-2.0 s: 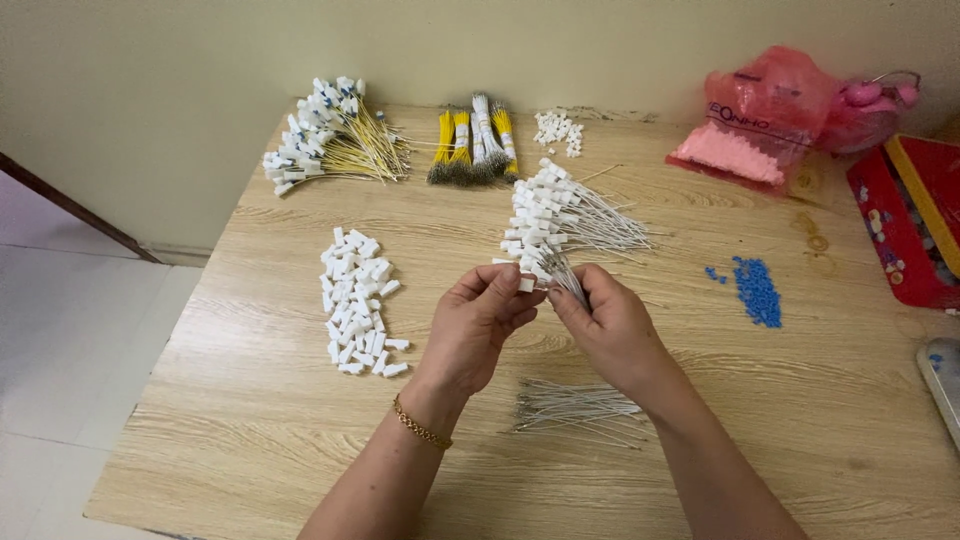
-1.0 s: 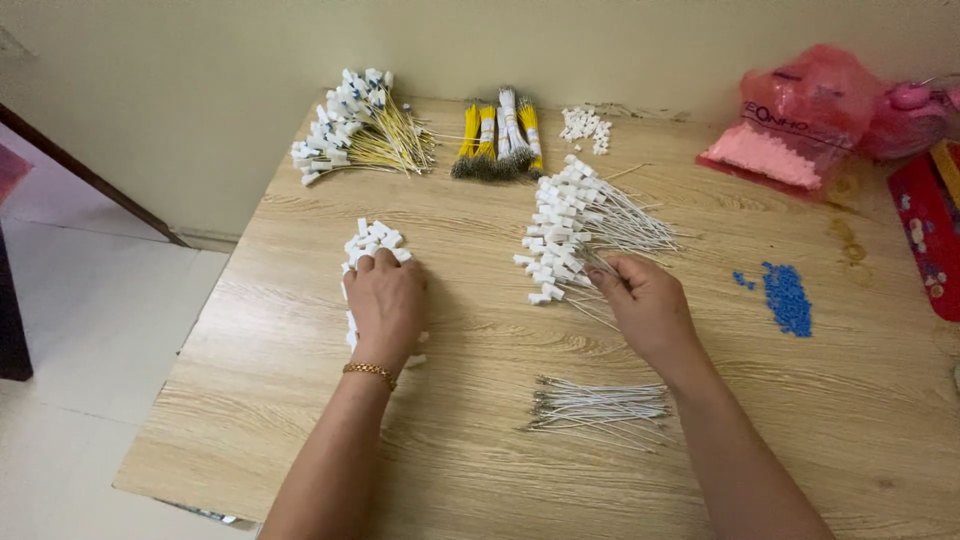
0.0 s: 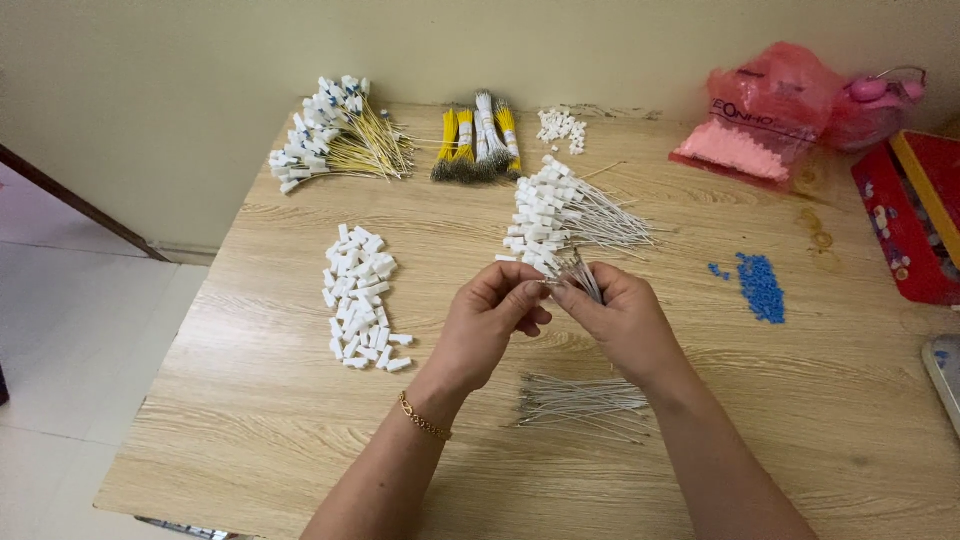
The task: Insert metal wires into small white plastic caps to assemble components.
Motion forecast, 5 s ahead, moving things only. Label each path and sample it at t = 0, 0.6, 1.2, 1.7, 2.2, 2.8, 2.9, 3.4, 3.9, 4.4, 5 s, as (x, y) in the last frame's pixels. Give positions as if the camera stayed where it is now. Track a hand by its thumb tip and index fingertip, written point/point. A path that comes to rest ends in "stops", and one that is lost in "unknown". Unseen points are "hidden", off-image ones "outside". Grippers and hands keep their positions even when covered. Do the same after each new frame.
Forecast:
bunch of white metal-tipped wires: (585, 279) (576, 284) (571, 284) (563, 282) (562, 261) (590, 286) (589, 287) (585, 285) (580, 289) (579, 288) (558, 278)
small white plastic cap: (401, 339) (401, 339) (401, 339) (401, 339) hidden hidden hidden (542, 309) (533, 282) (536, 287) (524, 289)
left hand: (533, 283)/(537, 276) (505, 275)/(516, 255) (505, 281)/(514, 260) (512, 290)/(519, 270) (406, 355)/(403, 331) (528, 293)/(533, 274) (543, 291)/(545, 279) (543, 286)/(544, 285) (515, 272)/(519, 269) (515, 277)/(517, 283) (525, 296)/(506, 270)
right hand: (556, 292)/(558, 292) (549, 302)/(559, 301) (552, 299)/(555, 303) (552, 296)/(555, 299) (558, 280)/(569, 295) (568, 305)/(572, 299) (572, 301)/(573, 297) (564, 299)/(563, 297) (563, 303)/(568, 311) (562, 302)/(568, 309) (547, 294)/(553, 296)

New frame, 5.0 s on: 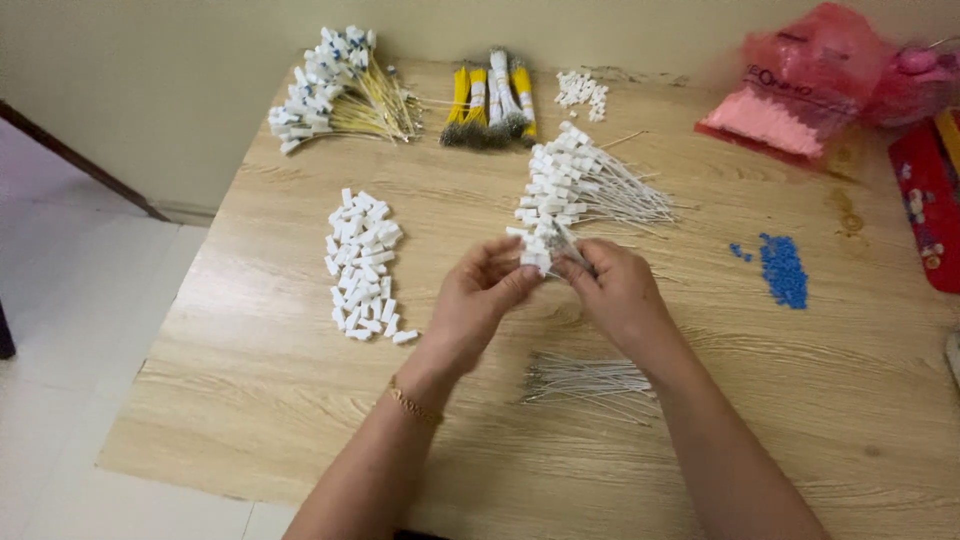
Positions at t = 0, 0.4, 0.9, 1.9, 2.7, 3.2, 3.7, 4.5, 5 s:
bunch of white metal-tipped wires: (573, 252) (587, 238) (609, 267) (602, 261) (589, 260) (574, 260) (603, 229) (613, 254) (615, 249)
small white plastic cap: (405, 336) hidden hidden hidden (544, 256) (535, 269) hidden hidden hidden
left hand: (538, 270)/(519, 243) (410, 352)/(406, 337) (543, 277)/(546, 251) (554, 263)/(558, 260) (536, 262)/(538, 242) (537, 274)/(538, 246) (393, 238)/(394, 233) (542, 257)/(560, 231) (534, 258)/(546, 239)
right hand: (561, 269)/(567, 271) (581, 253)/(572, 252) (584, 284)/(584, 274) (580, 274)/(582, 281) (578, 276)/(576, 279) (555, 279)/(567, 292) (593, 245)/(591, 262) (586, 271)/(585, 265) (588, 266)/(585, 265)

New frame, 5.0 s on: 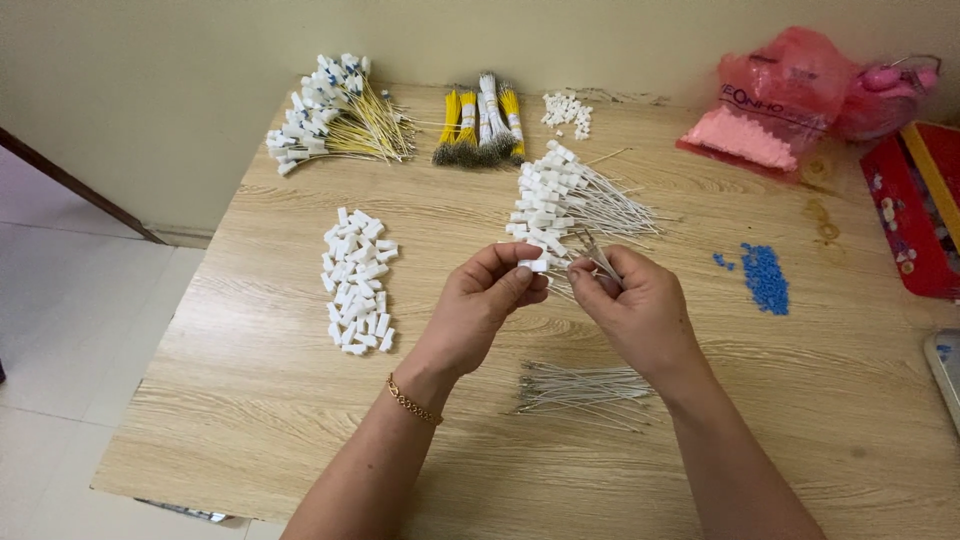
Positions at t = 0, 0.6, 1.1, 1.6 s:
bunch of white metal-tipped wires: (600, 261) (583, 269) (578, 270) (568, 265)
right hand: (574, 278)/(572, 277) (570, 278)/(567, 279) (563, 282)/(564, 285) (554, 277)/(557, 280)

